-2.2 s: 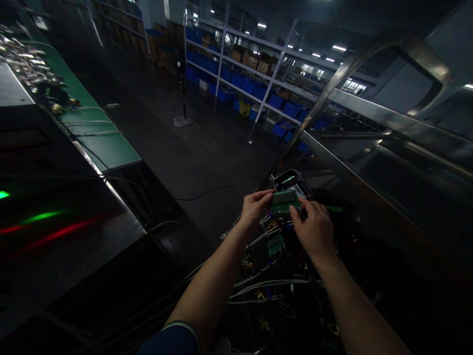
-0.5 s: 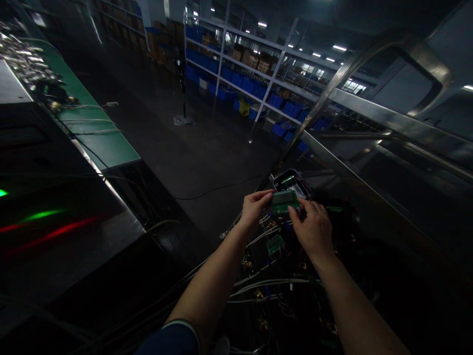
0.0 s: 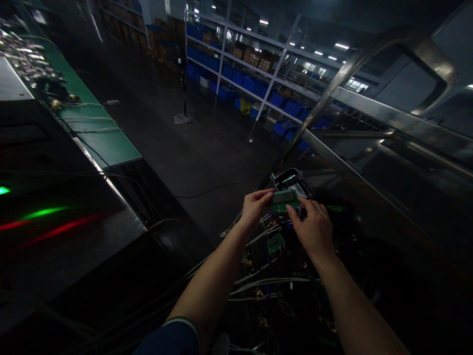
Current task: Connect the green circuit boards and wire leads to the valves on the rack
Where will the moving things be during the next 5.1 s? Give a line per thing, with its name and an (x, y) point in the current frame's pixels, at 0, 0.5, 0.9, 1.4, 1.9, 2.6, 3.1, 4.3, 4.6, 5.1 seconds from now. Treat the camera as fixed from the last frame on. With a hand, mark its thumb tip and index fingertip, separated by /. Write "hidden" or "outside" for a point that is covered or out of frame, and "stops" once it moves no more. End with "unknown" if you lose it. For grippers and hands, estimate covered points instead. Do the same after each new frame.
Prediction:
green circuit board with display: (285, 201) (284, 202) (265, 204) (255, 216) stops
left hand: (275, 192)/(275, 191) (273, 194)/(274, 191) (262, 203)/(260, 197) (282, 310)/(280, 304) outside outside outside outside outside outside
right hand: (289, 204)/(295, 198) (287, 204)/(294, 199) (325, 251)/(313, 233) unknown

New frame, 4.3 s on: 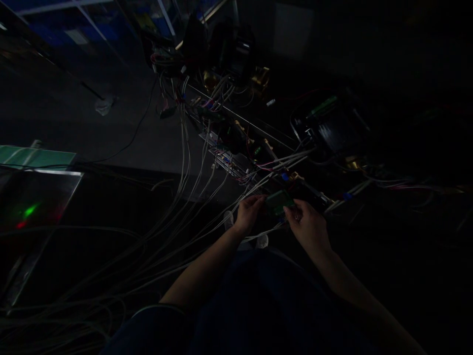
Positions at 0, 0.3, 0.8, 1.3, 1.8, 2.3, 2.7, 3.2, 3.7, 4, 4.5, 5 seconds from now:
green circuit board with display: (279, 202) (279, 202) (278, 202) (278, 203) (264, 204) hidden hidden hidden hidden hidden hidden hidden
left hand: (267, 197)/(268, 197) (267, 197)/(268, 198) (267, 197)/(268, 198) (266, 197)/(267, 197) (255, 200)/(258, 201) (231, 189)/(230, 185) (226, 180)/(229, 178) (221, 167)/(225, 173) stops
right hand: (286, 205)/(289, 201) (287, 205)/(290, 202) (286, 205)/(289, 202) (283, 205)/(289, 201) (269, 210)/(266, 203) (237, 179)/(232, 174) (243, 169)/(240, 168) (233, 171)/(241, 149) (236, 165)/(240, 155) stops

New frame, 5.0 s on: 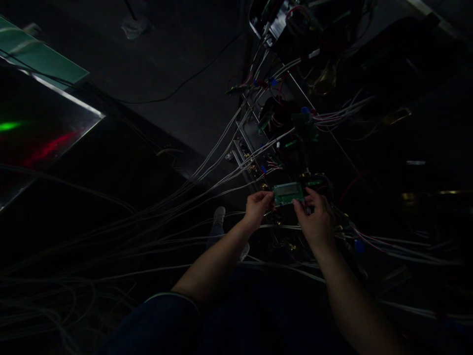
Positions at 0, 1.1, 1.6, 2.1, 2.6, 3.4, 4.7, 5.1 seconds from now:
green circuit board with display: (287, 193) (287, 193) (287, 194) (287, 193) (276, 192) hidden hidden hidden
left hand: (275, 190)/(274, 196) (276, 191)/(273, 196) (276, 190)/(273, 196) (275, 190)/(273, 196) (261, 185)/(263, 190) (271, 158)/(271, 160) (269, 167)/(267, 167) (269, 169)/(267, 168)
right hand: (296, 199)/(304, 188) (295, 199)/(302, 188) (295, 199)/(302, 188) (293, 199)/(301, 188) (283, 197)/(287, 188) (287, 166)/(291, 165) (280, 169)/(290, 167) (281, 170)/(291, 168)

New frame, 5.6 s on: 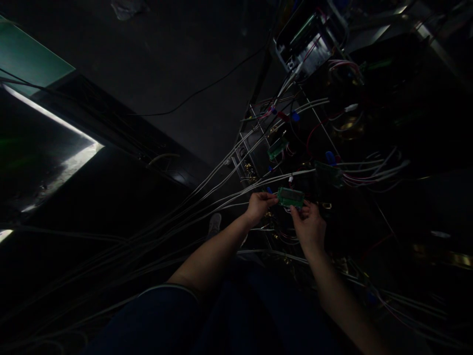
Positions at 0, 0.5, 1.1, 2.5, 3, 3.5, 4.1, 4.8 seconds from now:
green circuit board with display: (291, 197) (291, 197) (291, 197) hidden hidden (283, 147) (281, 156) (281, 155)

